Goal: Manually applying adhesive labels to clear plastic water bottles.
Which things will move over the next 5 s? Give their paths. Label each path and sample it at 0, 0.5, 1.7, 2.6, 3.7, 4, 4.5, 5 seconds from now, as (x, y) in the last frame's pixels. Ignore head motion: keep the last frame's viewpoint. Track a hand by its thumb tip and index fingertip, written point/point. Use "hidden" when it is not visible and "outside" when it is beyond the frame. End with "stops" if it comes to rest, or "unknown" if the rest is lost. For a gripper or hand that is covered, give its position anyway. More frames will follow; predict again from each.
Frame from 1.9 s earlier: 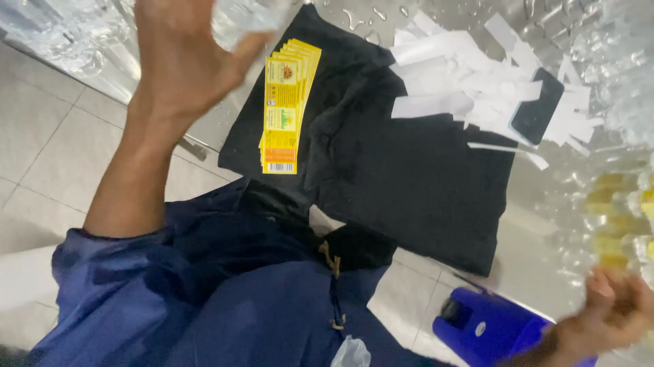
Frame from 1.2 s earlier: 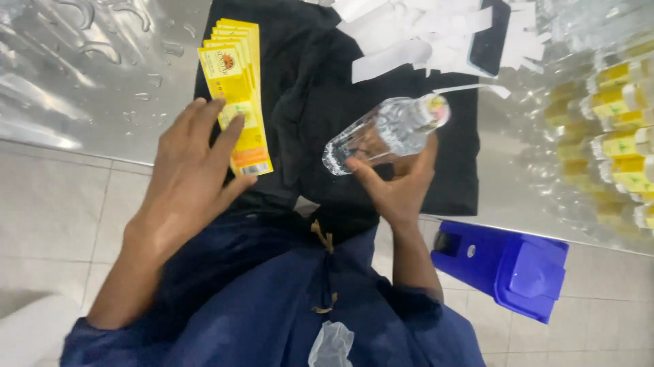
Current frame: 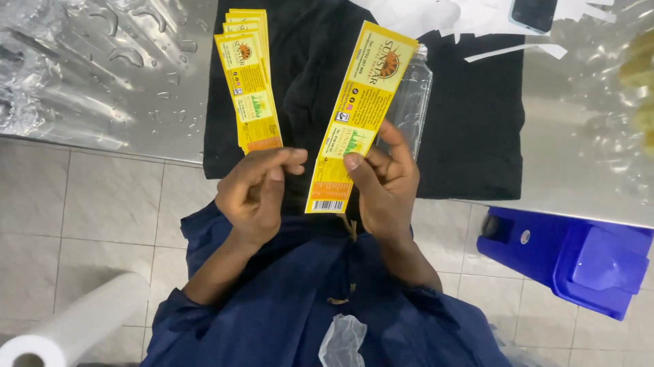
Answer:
yellow adhesive label: (360, 118) (285, 109) (315, 119) (339, 179) (323, 114) (351, 90) (367, 116) (544, 137)
left hand: (279, 166)/(293, 153) (292, 139)/(302, 144) (312, 159)/(315, 149) (340, 185)/(340, 187) (321, 100)/(301, 47) (328, 115)/(340, 104) (368, 106)/(379, 99) outside
right hand: (353, 161)/(374, 119) (335, 170)/(363, 133) (319, 177)/(350, 136) (340, 189)/(351, 166) (359, 93)/(347, 68) (384, 88)/(380, 84) (407, 133)/(401, 128) (618, 173)/(619, 152)

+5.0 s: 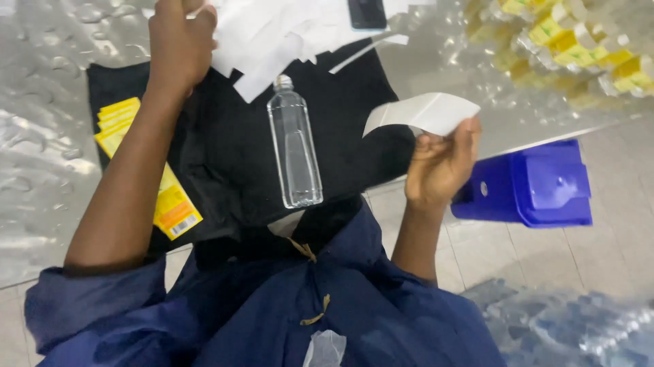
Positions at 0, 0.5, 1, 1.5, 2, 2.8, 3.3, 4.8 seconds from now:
clear plastic water bottle: (294, 145) (294, 145) (294, 145) (294, 145) (294, 145) (294, 145) (294, 145) (346, 231)
yellow adhesive label: (422, 114) (326, 115) (307, 172) (307, 184) (307, 188) (309, 181) (292, 178) (299, 219)
left hand: (207, 15)/outside (310, 114)/(306, 100) (268, 183)/(262, 186) (274, 190)/(268, 193) (273, 196)/(269, 197) (276, 186)/(270, 194) (276, 182)/(274, 181) (219, 222)/(283, 183)
right hand: (470, 125)/(467, 108) (431, 185)/(432, 134) (357, 170)/(359, 153) (350, 185)/(372, 150) (350, 184)/(367, 151) (357, 171)/(380, 135) (289, 109)/(299, 100) (419, 267)/(432, 246)

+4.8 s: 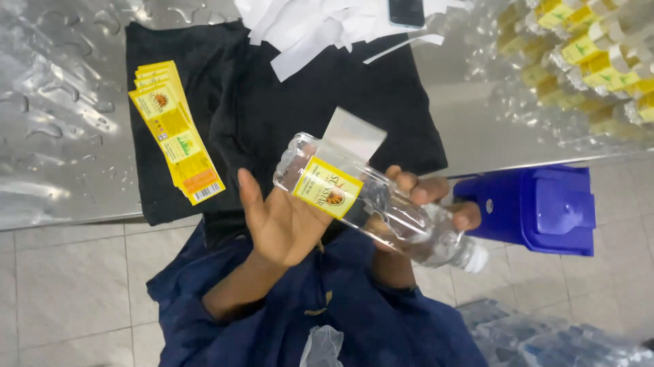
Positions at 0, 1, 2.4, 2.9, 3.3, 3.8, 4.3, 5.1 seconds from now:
clear plastic water bottle: (376, 202) (515, 157) hidden hidden hidden hidden hidden hidden
yellow adhesive label: (331, 183) (470, 163) hidden hidden hidden hidden hidden hidden
clear plastic water bottle: hidden hidden hidden hidden hidden (281, 121) (299, 106) (275, 119)
yellow adhesive label: (178, 143) (178, 143) (178, 143) (178, 143) (178, 143) (178, 143) (178, 143) (143, 129)
left hand: (249, 177)/(317, 149) (369, 223)/(376, 226) (223, 170)/(234, 169) unknown
right hand: (445, 248)/(464, 224) (561, 150)/(539, 122) outside (507, 59)/(509, 61) (396, 80)/(411, 59) (281, 154)/(293, 119) (278, 135)/(327, 95) (283, 134)/(311, 104)

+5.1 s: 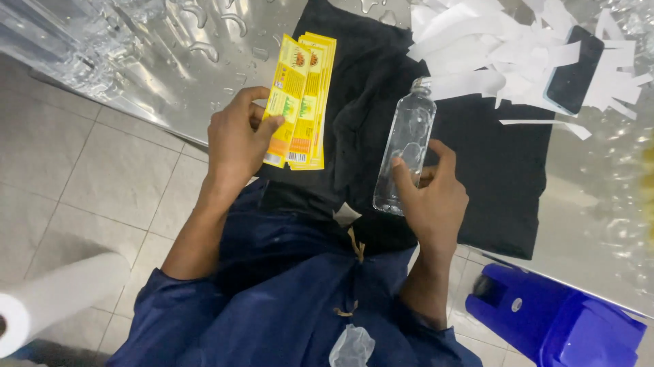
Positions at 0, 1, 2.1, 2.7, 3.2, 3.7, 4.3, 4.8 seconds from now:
yellow adhesive label: (286, 102) (362, 165) (387, 211) (390, 198) (318, 114) (372, 160) (423, 159) (572, 207)
narrow white backing paper strip: hidden hidden hidden (419, 193) (588, 96) hidden hidden hidden
left hand: (283, 126)/(270, 97) (372, 165)/(374, 154) (395, 200)/(387, 192) (390, 201)/(385, 199) (268, 94)/(260, 75) (386, 129)/(369, 49) (413, 154)/(428, 139) outside
right hand: (399, 161)/(435, 144) (389, 186)/(395, 163) (375, 202)/(383, 185) (442, 197)/(437, 191) (617, 112)/(600, 116) (411, 131)/(404, 123) (429, 162)/(425, 157) (619, 265)/(638, 243)

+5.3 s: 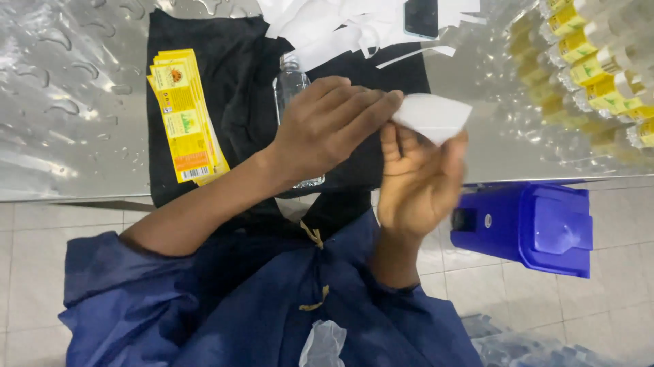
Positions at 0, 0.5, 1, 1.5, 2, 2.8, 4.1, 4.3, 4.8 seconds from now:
yellow adhesive label: (429, 115) (331, 144) (315, 144) (304, 161) (302, 163) (291, 155) (306, 152) stops
left hand: (380, 110)/(395, 97) (320, 148)/(340, 99) (262, 159)/(253, 137) (257, 168)/(245, 156) (258, 170)/(244, 158) (263, 161)/(250, 146) (302, 165)/(318, 154) (296, 158)/(316, 148) (287, 162)/(321, 151)
right hand: (468, 155)/(458, 122) (385, 114)/(394, 101) (381, 131)/(410, 107) (361, 148)/(385, 130) (358, 151)/(381, 131) (295, 117)/(292, 122) (339, 146)/(350, 115) (332, 151)/(344, 117) (331, 149)/(346, 115)

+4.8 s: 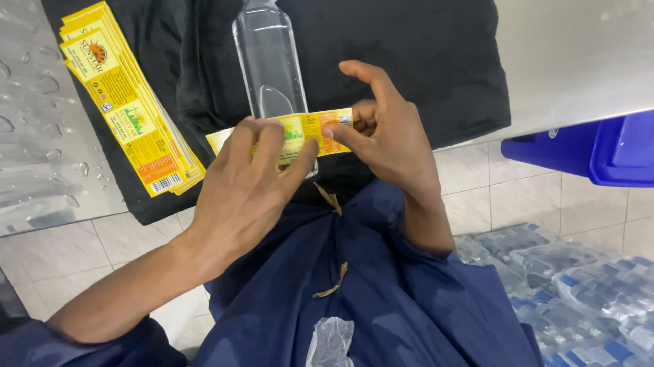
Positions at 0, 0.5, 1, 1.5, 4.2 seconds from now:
clear plastic water bottle: (273, 82) (273, 82) (276, 80) (369, 138) hidden
yellow adhesive label: (288, 136) (284, 133) (275, 139) (255, 108) hidden
left hand: (270, 152)/(311, 134) (271, 151)/(304, 125) (306, 173)/(315, 165) (332, 183)/(264, 152) unknown
right hand: (325, 126)/(343, 68) (338, 119)/(354, 60) (248, 67)/outside (464, 111)/(452, 96) (438, 33)/outside

